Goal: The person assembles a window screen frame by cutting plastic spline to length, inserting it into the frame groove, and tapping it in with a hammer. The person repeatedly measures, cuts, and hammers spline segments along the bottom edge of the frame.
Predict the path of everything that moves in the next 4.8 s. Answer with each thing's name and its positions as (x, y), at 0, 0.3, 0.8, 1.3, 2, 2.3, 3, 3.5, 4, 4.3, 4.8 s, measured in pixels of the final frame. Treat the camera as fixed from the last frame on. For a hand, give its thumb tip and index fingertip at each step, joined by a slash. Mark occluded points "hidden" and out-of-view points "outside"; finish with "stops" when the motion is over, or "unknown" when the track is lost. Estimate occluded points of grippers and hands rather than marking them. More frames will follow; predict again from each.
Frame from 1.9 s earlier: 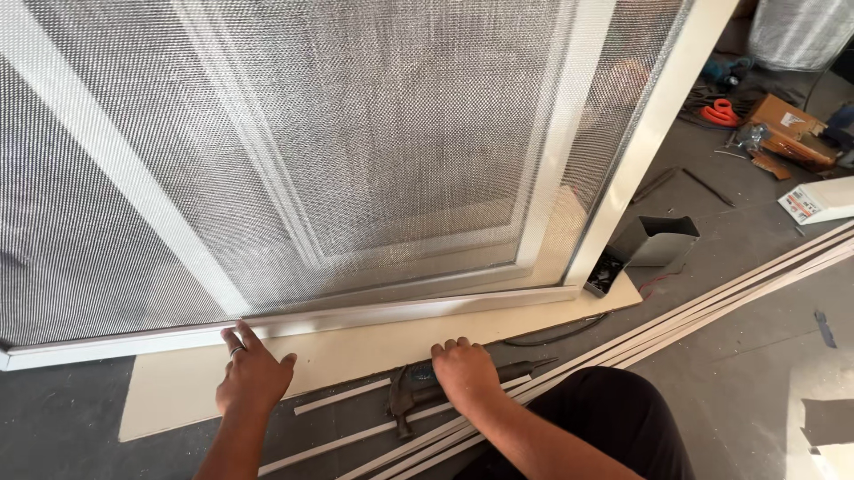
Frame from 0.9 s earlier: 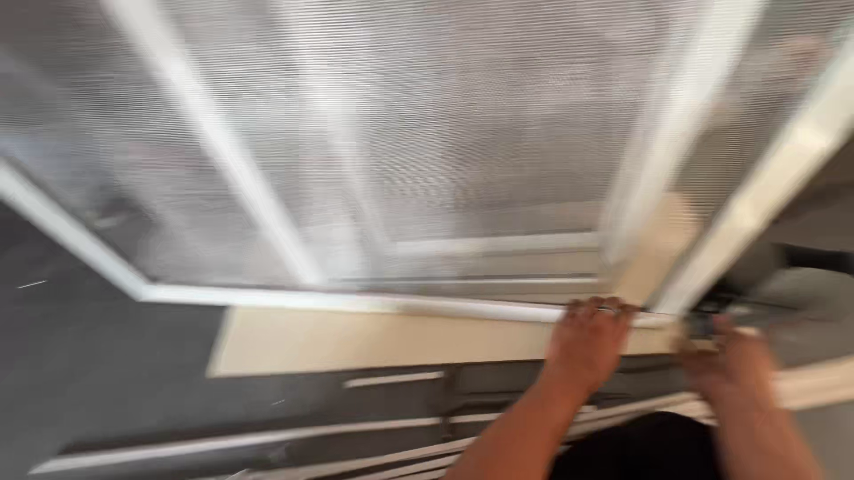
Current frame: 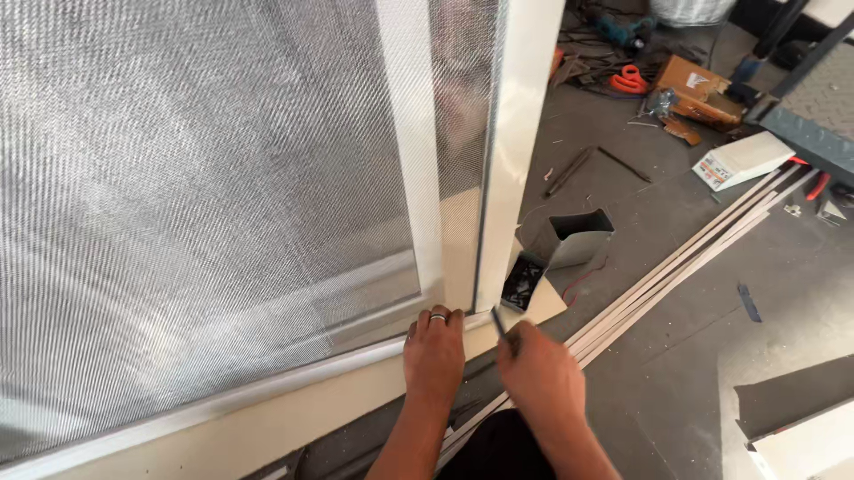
long white plastic spline strip: (227, 400) (235, 396) (238, 396) (226, 398) (235, 397) outside outside outside outside outside outside
blue utility knife: (506, 335) (488, 336) (485, 330) (485, 331) (551, 302) (550, 298) (326, 456) (309, 475) stops
left hand: (452, 335)/(455, 316) (451, 337)/(457, 320) (451, 335)/(457, 323) (451, 335)/(457, 324) (481, 344)/(484, 333) (461, 380)/(464, 363) outside outside outside outside outside
right hand: (502, 343)/(514, 343) (488, 343)/(500, 344) (487, 344)/(494, 344) (489, 355)/(494, 356) (540, 315)/(540, 321) (544, 317)/(534, 316) (331, 464)/(342, 441) outside/(327, 469) outside/(334, 475) stops

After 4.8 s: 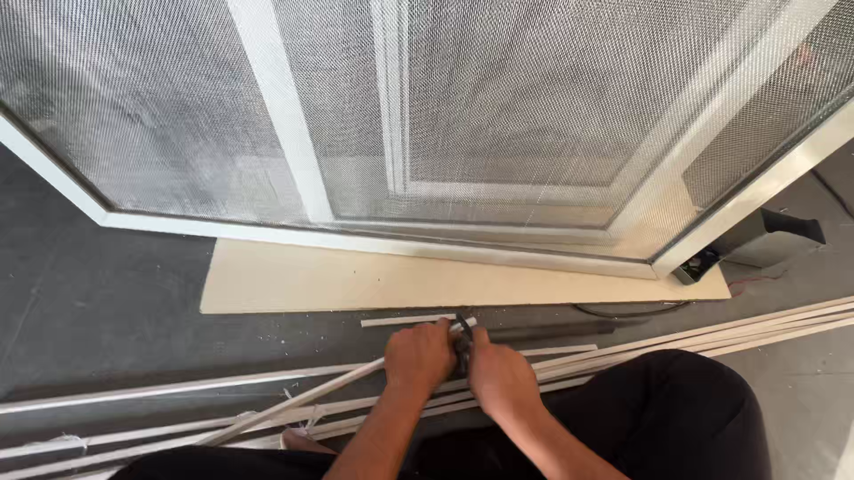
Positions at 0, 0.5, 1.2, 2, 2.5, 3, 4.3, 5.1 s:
long white plastic spline strip: (254, 420) (261, 418) (260, 427) (275, 424) (280, 426) (281, 425) (260, 424) (222, 447)
right hand: (479, 355)/(486, 344) (486, 360)/(484, 335) (489, 360)/(487, 340) (482, 354)/(484, 343) (492, 358)/(490, 342) (488, 360)/(491, 348) (494, 366)/(494, 358) (484, 366)/(489, 361)

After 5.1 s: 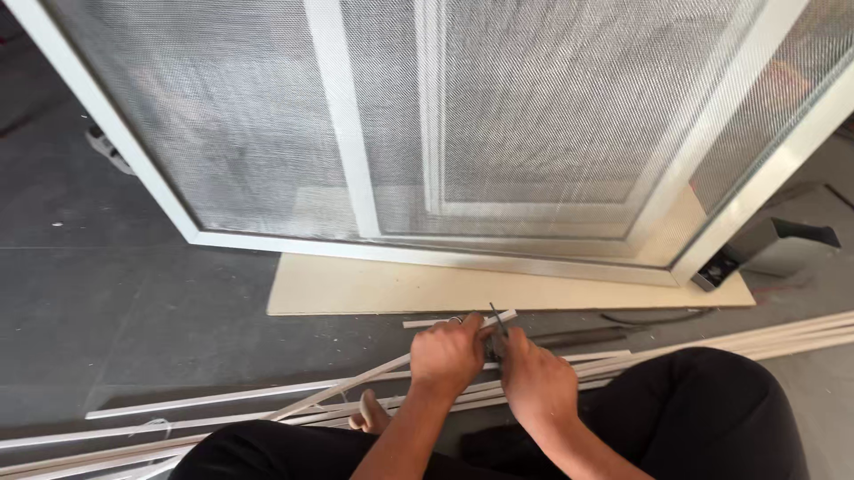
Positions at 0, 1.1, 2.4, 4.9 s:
long white plastic spline strip: (287, 411) (231, 398) (275, 402) (452, 251)
blue utility knife: (502, 327) (458, 358) (457, 359) hidden
left hand: (484, 329)/(472, 332) (448, 337)/(435, 339) (453, 333)/(453, 307) (401, 251)/(385, 235)
right hand: (509, 347)/(514, 342) (473, 345)/(469, 314) (470, 327)/(463, 317) unknown

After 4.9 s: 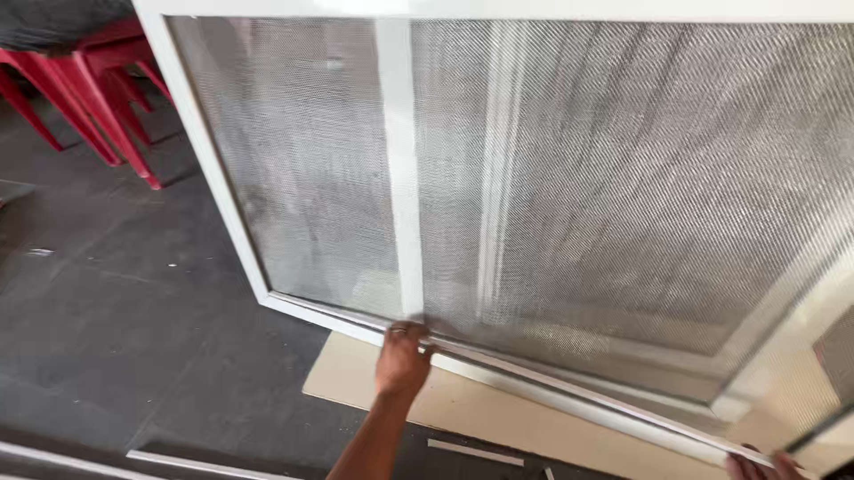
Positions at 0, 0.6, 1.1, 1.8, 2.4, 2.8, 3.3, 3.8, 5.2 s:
long white plastic spline strip: (487, 360) (458, 354) (475, 352) (480, 355) (489, 357) (488, 357) (490, 358) (479, 350) (473, 348)
left hand: (435, 348)/(423, 328) (468, 390)/(440, 350) (471, 396)/(446, 351) (470, 369)/(471, 350) (456, 360)/(466, 342) (457, 362)/(467, 344) (461, 366)/(472, 348) (463, 357)/(470, 346) (481, 361)/(486, 348)

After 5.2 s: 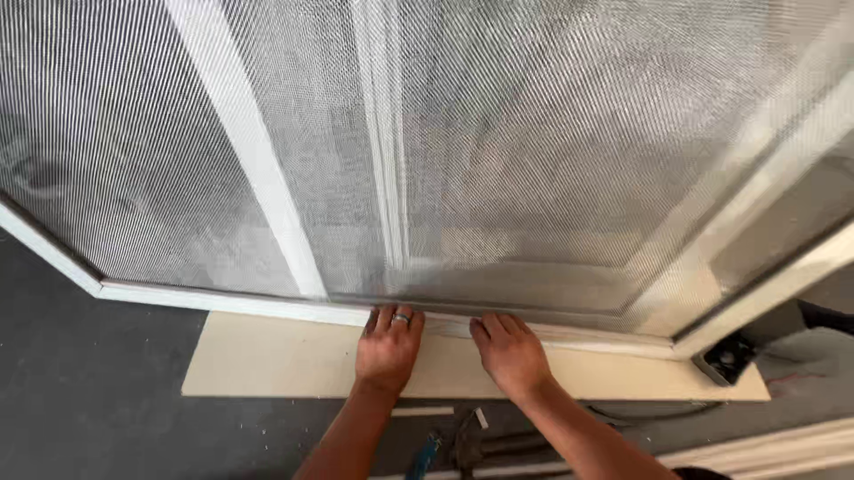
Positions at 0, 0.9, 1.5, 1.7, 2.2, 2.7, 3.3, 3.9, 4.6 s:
long white plastic spline strip: (400, 313) (413, 308) (383, 310) (379, 307) (378, 310) (388, 312) (388, 314) (393, 308) (393, 307)
claw hammer: (520, 441) (521, 395) (493, 325) (502, 301) (509, 289) (509, 290) (493, 314) (534, 320) (595, 305)
right hand: (482, 333)/(477, 322) (527, 405)/(528, 382) (482, 333)/(483, 314) (491, 316)/(498, 298) (493, 308)/(503, 292) (488, 308)/(499, 297) (484, 320)/(495, 310) (528, 333)/(531, 318) (592, 321)/(597, 309)

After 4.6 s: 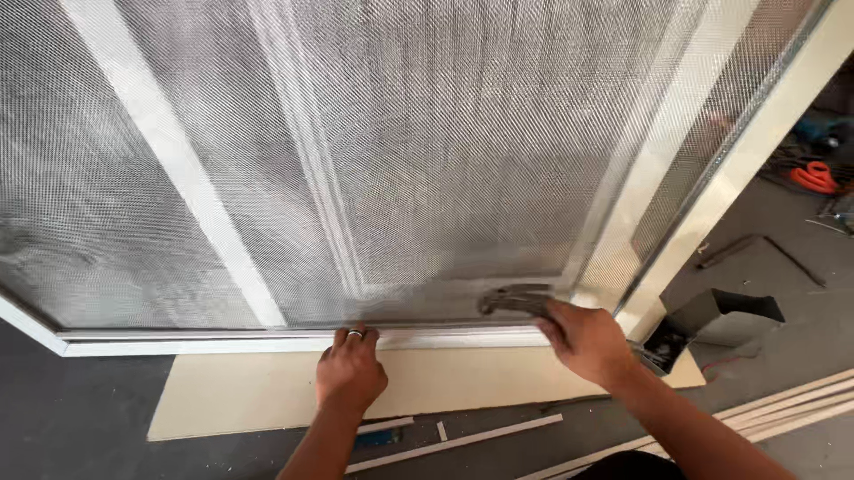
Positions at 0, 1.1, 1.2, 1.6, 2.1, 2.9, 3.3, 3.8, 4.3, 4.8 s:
long white plastic spline strip: (350, 335) (382, 334) (381, 331) (373, 328) (342, 337) (300, 339) (293, 338) (299, 339) (310, 346) (287, 343)
claw hammer: (547, 311) (653, 340) (665, 319) (641, 324) (438, 315) (361, 314) (327, 319) (289, 320) (210, 316) (151, 310)
left hand: (368, 361)/(372, 337) (368, 363)/(374, 333) (368, 362)/(372, 337) (371, 362)/(374, 331) (305, 363)/(309, 331) (299, 363)/(301, 335) (209, 360)/(185, 352) (157, 336)/(179, 339) (166, 335)/(188, 337) (135, 349)/(183, 344)
right hand: (535, 326)/(540, 314) (649, 345)/(654, 335) (656, 333)/(665, 326) (628, 334)/(643, 330) (428, 331)/(440, 318) (351, 328)/(359, 306) (312, 330)/(328, 315) (278, 334)/(293, 319) (199, 335)/(218, 318) (136, 332)/(164, 318)

